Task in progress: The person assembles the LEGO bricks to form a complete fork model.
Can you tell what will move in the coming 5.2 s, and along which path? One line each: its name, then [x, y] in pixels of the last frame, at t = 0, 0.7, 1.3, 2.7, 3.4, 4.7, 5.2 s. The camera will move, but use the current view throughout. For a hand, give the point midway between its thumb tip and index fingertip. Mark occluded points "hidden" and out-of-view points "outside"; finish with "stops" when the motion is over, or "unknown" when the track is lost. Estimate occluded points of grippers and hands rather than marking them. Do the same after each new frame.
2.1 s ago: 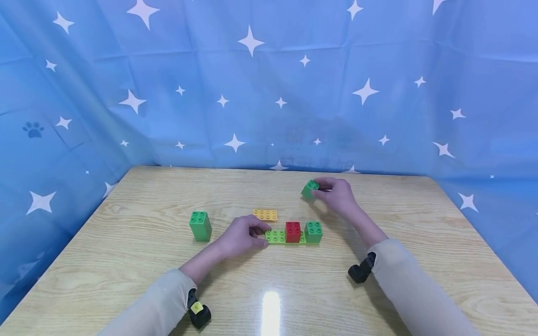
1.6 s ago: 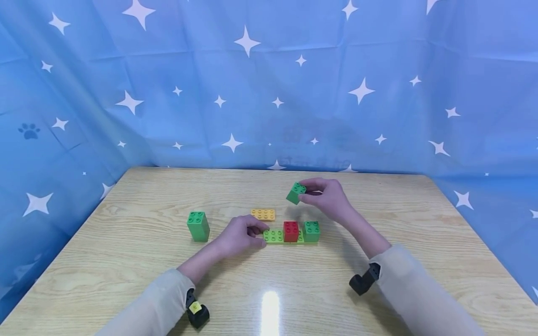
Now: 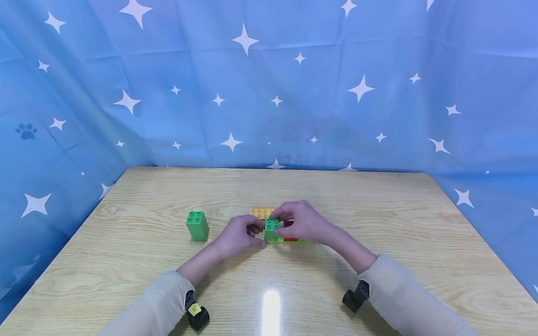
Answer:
small green square brick: [272, 229] [272, 230] [271, 231] [270, 231] [270, 230] [273, 224] [275, 216]
lime plate with red and green bricks: [290, 235] [290, 235] [290, 235] [290, 235] [290, 232] [293, 227] [295, 221]
flat yellow plate: [262, 213] [262, 213] [262, 213] [262, 213] [262, 213] [259, 217] [264, 226]
left hand: [273, 236] [272, 236] [270, 235] [261, 217] [264, 214] [262, 218] [266, 225]
right hand: [279, 227] [279, 228] [279, 229] [276, 231] [289, 227] [291, 229] [295, 222]

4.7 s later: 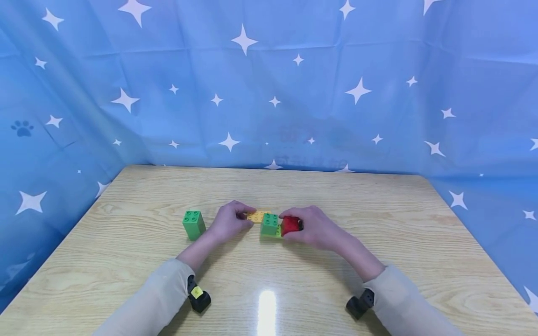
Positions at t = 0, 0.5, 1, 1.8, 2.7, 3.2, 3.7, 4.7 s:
small green square brick: [270, 224] [272, 216] [273, 217] [267, 220] [262, 220] [259, 220] [256, 220] [254, 222]
lime plate with red and green bricks: [289, 227] [292, 221] [292, 221] [286, 223] [281, 224] [279, 223] [276, 223] [274, 225]
flat yellow plate: [256, 217] [261, 226] [269, 233] [273, 237] stops
left hand: [259, 218] [263, 225] [268, 232] [269, 228] [269, 219] [267, 219] [264, 219] [267, 222]
right hand: [288, 229] [292, 222] [292, 223] [285, 225] [280, 225] stops

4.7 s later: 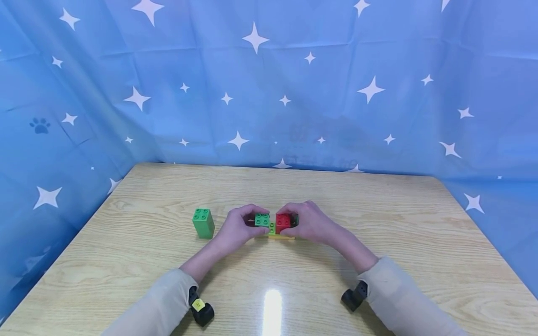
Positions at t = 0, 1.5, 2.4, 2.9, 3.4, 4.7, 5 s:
left hand: [275, 222] [281, 219] [286, 224] [285, 229] [284, 231] [232, 201] [207, 199]

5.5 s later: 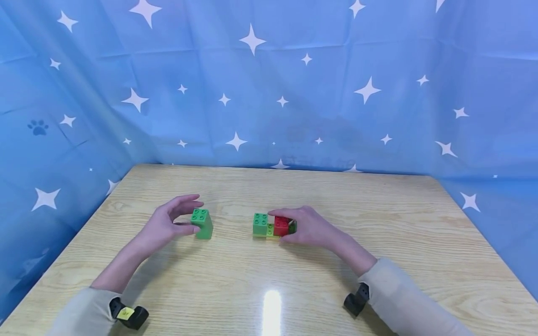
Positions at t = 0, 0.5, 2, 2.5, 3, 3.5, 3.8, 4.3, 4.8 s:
small green square brick: [261, 223] [261, 223] [271, 208] [274, 198] [271, 196] [268, 197] [266, 196] [259, 200] [256, 199]
lime plate with red and green bricks: [281, 228] [282, 228] [291, 217] [294, 209] [292, 207] [289, 208] [287, 207] [281, 209] [279, 208]
flat yellow plate: [274, 238] [274, 238] [283, 226] [284, 217] [280, 216] [277, 217] [275, 216] [273, 220] [273, 221]
tall green brick stack: [202, 224] [202, 224] [243, 226] [257, 222] [267, 225] [273, 228] stops
left hand: [206, 212] [208, 217] [250, 219] [266, 217] [275, 221] [282, 221] [272, 203] [269, 202] [266, 203]
right hand: [281, 228] [281, 228] [291, 215] [295, 207] [292, 205] [290, 207] [288, 206] stops

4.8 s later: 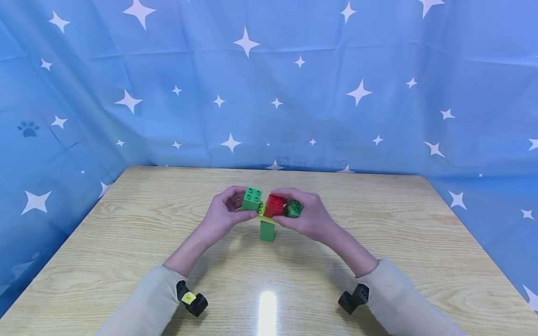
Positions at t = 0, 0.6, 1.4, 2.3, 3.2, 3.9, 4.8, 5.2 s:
left hand: [261, 203] [266, 210] [267, 209] [270, 205] [269, 207] [270, 206] [272, 207] [268, 202]

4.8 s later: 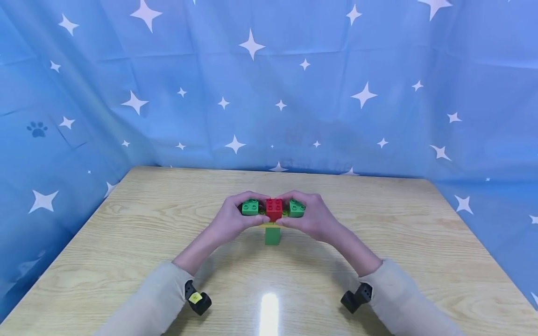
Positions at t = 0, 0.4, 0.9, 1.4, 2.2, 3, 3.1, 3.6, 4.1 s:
small green square brick: [250, 207] [250, 206] [251, 209] [251, 209] [255, 203] [260, 191] [261, 191] [261, 195] [263, 198]
lime plate with red and green bricks: [273, 211] [274, 212] [273, 213] [273, 213] [278, 208] [280, 196] [280, 196] [281, 199] [280, 202]
flat yellow plate: [272, 226] [273, 225] [273, 226] [273, 226] [277, 221] [279, 208] [280, 208] [280, 211] [280, 213]
left hand: [276, 209] [272, 205] [254, 205] [252, 210] [256, 205] [262, 193] [262, 192] [264, 196] [263, 199]
right hand: [283, 212] [284, 208] [306, 209] [310, 209] [313, 208] [312, 196] [312, 196] [311, 200] [311, 203]

